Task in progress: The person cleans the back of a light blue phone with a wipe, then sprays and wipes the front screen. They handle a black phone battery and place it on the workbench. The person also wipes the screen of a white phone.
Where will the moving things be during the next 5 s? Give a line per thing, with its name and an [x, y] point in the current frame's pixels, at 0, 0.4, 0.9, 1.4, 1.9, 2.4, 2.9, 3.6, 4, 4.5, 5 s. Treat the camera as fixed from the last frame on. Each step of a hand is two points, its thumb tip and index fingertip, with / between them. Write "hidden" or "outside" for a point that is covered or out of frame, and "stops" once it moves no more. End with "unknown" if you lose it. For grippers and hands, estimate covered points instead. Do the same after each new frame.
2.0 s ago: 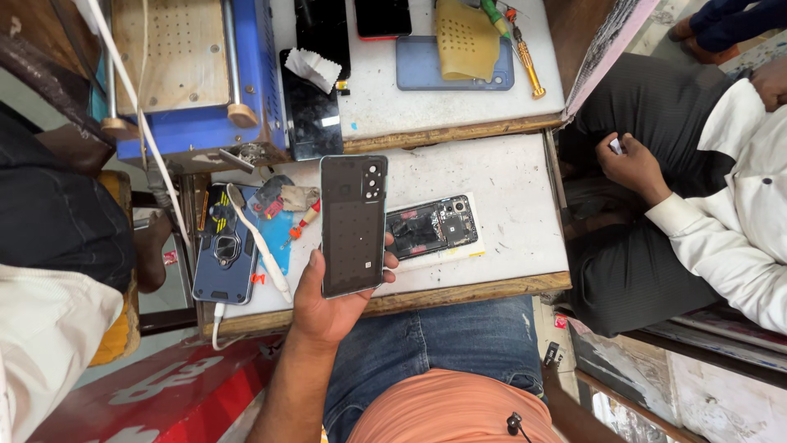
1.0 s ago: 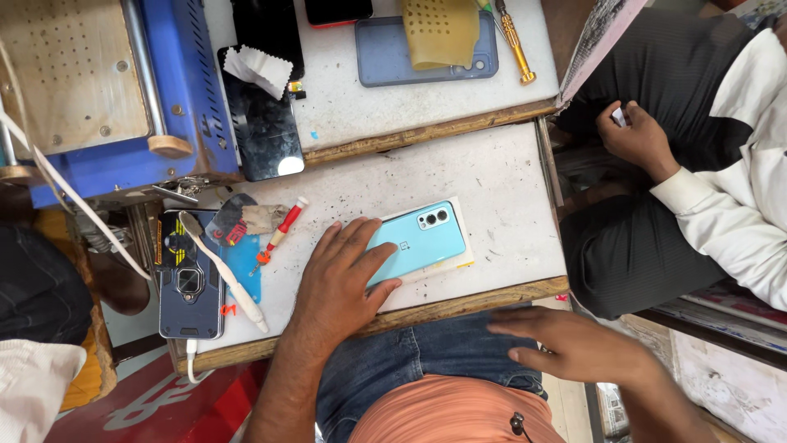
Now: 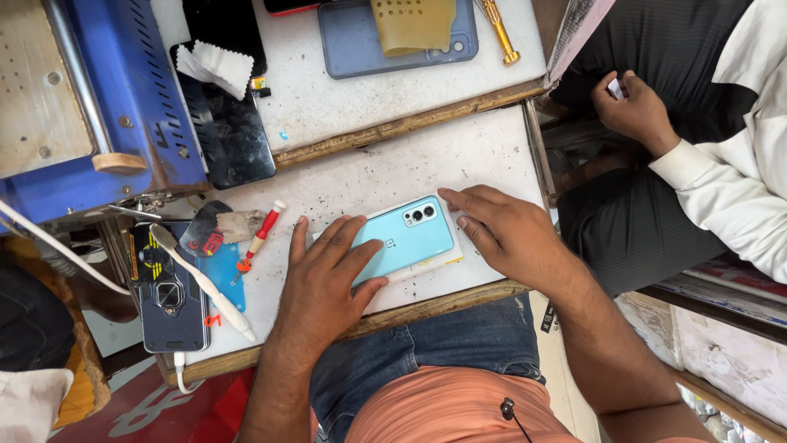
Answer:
light blue phone back cover: [391, 241] [392, 240] [392, 241] [391, 239] [388, 237] [385, 236] [387, 236] [395, 254] [400, 261] [383, 247] [428, 237]
phone body with black internals: hidden hidden hidden hidden hidden hidden hidden [390, 263] [396, 270] [356, 254] [410, 252]
left hand: [385, 285]/[377, 247] [385, 287]/[376, 248] [385, 286]/[379, 247] [386, 281]/[381, 242] [393, 273]/[386, 237] [193, 356]/[167, 321] [336, 255]/[318, 234] [393, 263]/[376, 255] [396, 274]/[379, 265] [370, 264]/[369, 251] [417, 283]/[394, 266]
right hand: [460, 221]/[442, 191] [460, 219]/[440, 192] [442, 256]/[435, 197] [440, 253]/[431, 193] [438, 250]/[431, 191] [423, 246]/[416, 191] [420, 247]/[424, 178] [424, 258]/[423, 231] [430, 262]/[427, 244] [421, 255]/[414, 241] [439, 227]/[422, 216]

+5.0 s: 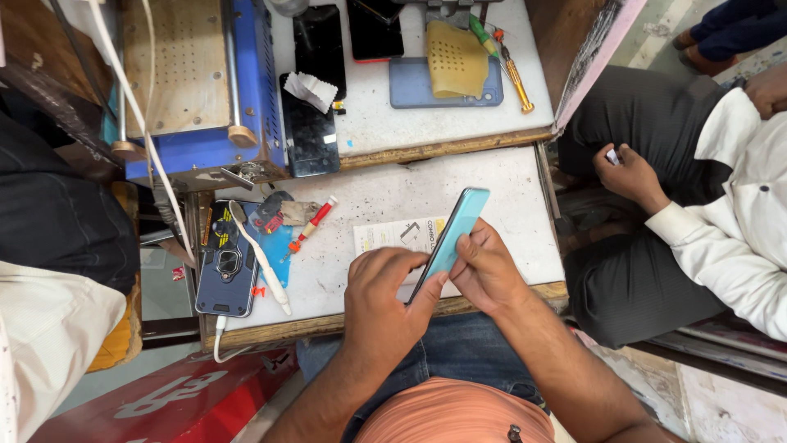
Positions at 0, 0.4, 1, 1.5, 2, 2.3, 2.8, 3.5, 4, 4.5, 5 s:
light blue phone back cover: [453, 244] [449, 240] [423, 261] [424, 253] [427, 252] [424, 251] [422, 250] [419, 252] [421, 249] stops
phone body with black internals: [443, 240] [447, 235] [422, 257] [424, 249] [427, 249] [424, 247] [422, 247] [419, 250] [421, 246] stops
white wipe: [311, 91] [311, 91] [311, 91] [311, 91] [311, 91] [311, 91] [331, 89] hidden hidden hidden hidden
clear spray bottle: hidden hidden hidden hidden hidden hidden outside outside [325, 37] [367, 94] [365, 100]
left hand: [442, 275]/[424, 260] [421, 269]/[413, 255] [412, 267]/[408, 256] [404, 262]/[393, 241] outside [347, 258]/[352, 250] [322, 94]/[322, 88] [334, 13]/outside outside [373, 101]/[376, 74] [327, 158]/[326, 131]
right hand: [461, 240]/[446, 232] [466, 239]/[467, 215] [433, 268]/[435, 253] [437, 261]/[441, 248] [438, 258]/[444, 246] [434, 260]/[441, 247] [434, 259]/[439, 245] [431, 261]/[437, 248] [432, 258]/[438, 245] stops

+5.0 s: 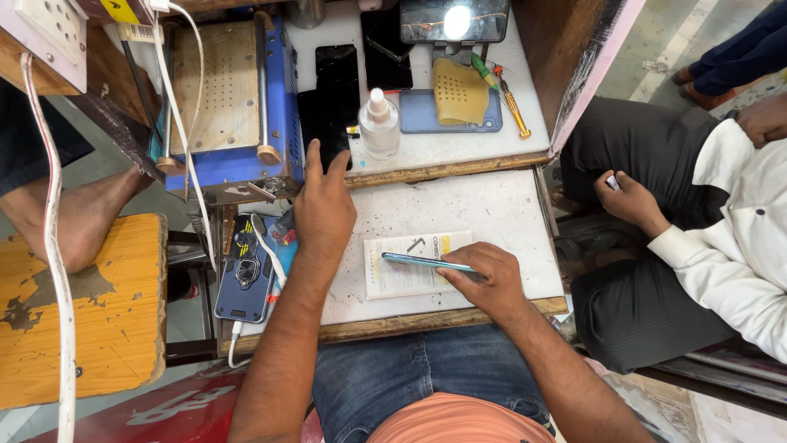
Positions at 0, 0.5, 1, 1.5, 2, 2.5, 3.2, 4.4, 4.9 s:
light blue phone back cover: [432, 263] [433, 263] [431, 263] [429, 264] [427, 266] [428, 266] [432, 262] [437, 244] [420, 259]
phone body with black internals: [432, 261] [433, 260] [431, 260] [429, 261] [427, 263] [428, 263] [432, 258] [440, 233] [421, 252]
small dirty beige rag: hidden [318, 226] [324, 217] [344, 151] [354, 89] [377, 97] [389, 88] [347, 96] [397, 270]
left hand: [342, 181]/[342, 156] [304, 229]/[303, 210] [324, 221]/[320, 191] [337, 147]/[348, 140] [346, 92]/[339, 69] [380, 91]/[387, 85] [394, 87]/[399, 80] [343, 104]/[336, 111] [394, 272]/[390, 265]
right hand: [440, 271]/[446, 257] [441, 270]/[446, 257] [441, 271]/[445, 258] [439, 273]/[445, 260] [438, 274]/[443, 262] [437, 274]/[443, 261] [440, 269]/[446, 256] [450, 251]/[452, 239] [431, 268]/[436, 256]

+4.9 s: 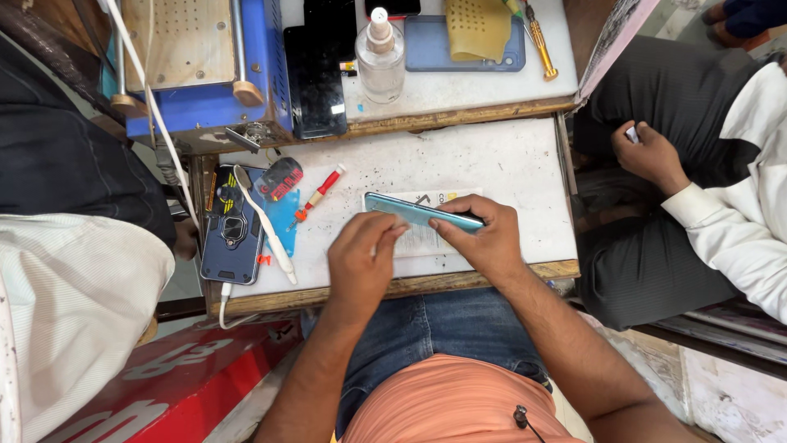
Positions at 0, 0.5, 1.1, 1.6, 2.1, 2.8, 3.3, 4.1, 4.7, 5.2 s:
light blue phone back cover: [422, 215] [424, 211] [424, 214] [426, 209] [420, 206] [425, 217] [429, 216] [376, 219] [456, 226] [426, 208]
phone body with black internals: [423, 208] [426, 205] [425, 204] [426, 201] [424, 203] [425, 209] [429, 209] [376, 213] [456, 222] [426, 199]
small dirty beige rag: [398, 228] hidden hidden hidden [460, 211] hidden hidden [483, 217] [441, 214] [403, 195]
left hand: [395, 229]/[390, 222] [416, 220]/[422, 202] [394, 213]/[401, 191] [405, 222]/[414, 198] [439, 225]/[449, 209] [407, 210]/[414, 204] [384, 212]/[385, 208] [461, 223]/[472, 219] [424, 221]/[426, 218] [408, 211]/[413, 201]
right hand: [434, 224]/[440, 211] [439, 220]/[445, 207] [438, 223]/[445, 210] [438, 220]/[445, 206] [441, 220]/[446, 204] [439, 230]/[439, 211] [441, 226]/[442, 207] [466, 228]/[458, 207] [434, 233]/[440, 214] [410, 214]/[410, 199]

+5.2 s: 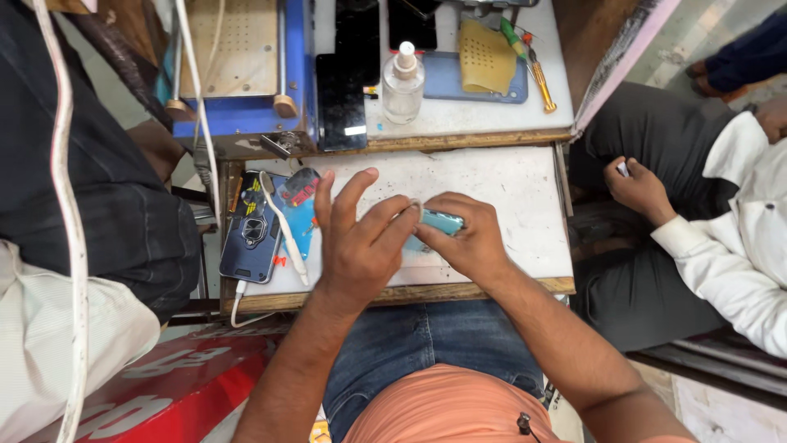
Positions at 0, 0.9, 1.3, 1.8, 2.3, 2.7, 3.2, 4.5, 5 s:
light blue phone back cover: [434, 224] [435, 231] [420, 229] [409, 223] [423, 239] [470, 244] [440, 241] [434, 235] [435, 236]
phone body with black internals: [434, 215] [435, 223] [422, 221] [407, 213] [423, 230] [471, 240] [441, 235] [435, 225] [436, 226]
small dirty beige rag: [416, 208] [407, 217] [385, 206] [358, 192] [401, 225] hidden hidden hidden hidden
left hand: [420, 223]/[425, 214] [398, 226]/[397, 222] [402, 220]/[405, 214] [357, 200]/[359, 197] [399, 228]/[399, 219] [452, 238]/[459, 229] [403, 231]/[407, 227] [420, 230]/[424, 222] [419, 223]/[423, 214]
right hand: [418, 229]/[420, 215] [418, 237]/[421, 220] [406, 243]/[405, 224] [417, 238]/[421, 227] [438, 250]/[438, 234] [454, 252]/[455, 235] [459, 254]/[457, 239] [455, 248]/[454, 236] [455, 248]/[455, 234]

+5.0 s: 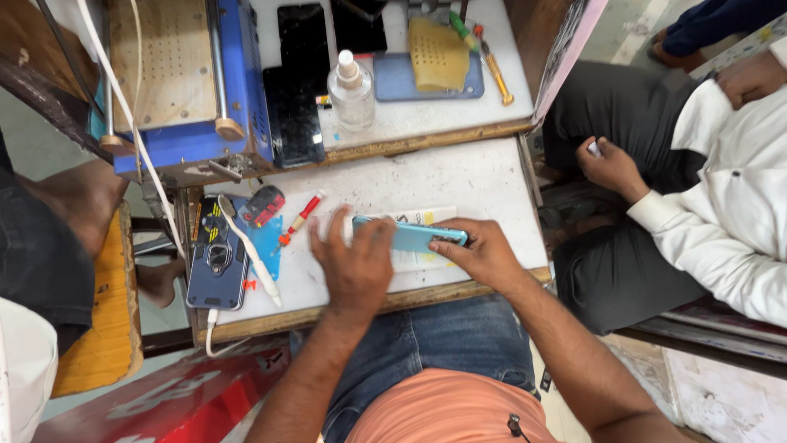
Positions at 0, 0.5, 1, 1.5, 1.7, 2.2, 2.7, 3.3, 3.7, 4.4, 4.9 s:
light blue phone back cover: [411, 237] [415, 240] [407, 241] [410, 245] [412, 245] [415, 243] [439, 225] [446, 212] [437, 216] [432, 211] [430, 225]
phone body with black internals: [411, 228] [415, 231] [407, 231] [409, 237] [412, 242] [415, 237] [443, 210] [425, 188] [427, 225] [421, 223] [427, 213]
small dirty beige rag: hidden [403, 224] [368, 231] [332, 239] [318, 242] [345, 232] [380, 220] [398, 219] hidden hidden [402, 236]
left hand: [390, 229]/[393, 219] [412, 237]/[414, 227] [351, 241]/[353, 237] [321, 230]/[321, 226] [320, 248]/[313, 239] [334, 236]/[336, 232] [378, 228]/[372, 219] [389, 228]/[382, 216] [396, 215]/[405, 200] [441, 265]/[447, 257] [402, 240]/[396, 233]
right hand: [432, 248]/[431, 234] [432, 250]/[429, 237] [431, 251]/[428, 237] [435, 253]/[431, 239] [437, 256]/[431, 239] [440, 251]/[434, 236] [464, 232]/[461, 224] [471, 221]/[447, 205] [463, 234]/[439, 218] [456, 230]/[442, 215] [443, 232]/[445, 208]

